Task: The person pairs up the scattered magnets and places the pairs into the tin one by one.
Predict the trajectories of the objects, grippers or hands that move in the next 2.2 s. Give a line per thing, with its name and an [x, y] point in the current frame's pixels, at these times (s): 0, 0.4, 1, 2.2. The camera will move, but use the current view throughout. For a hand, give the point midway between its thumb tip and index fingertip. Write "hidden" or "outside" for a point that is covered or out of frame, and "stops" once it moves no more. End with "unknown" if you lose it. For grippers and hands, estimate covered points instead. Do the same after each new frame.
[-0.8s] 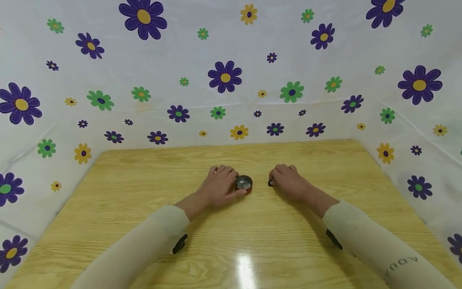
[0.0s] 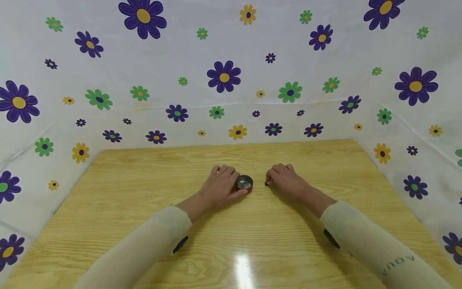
small dark magnet pair: [268, 183] [267, 179] [261, 177] [247, 178]
right hand: [259, 178] [259, 176] [253, 175] [241, 175]

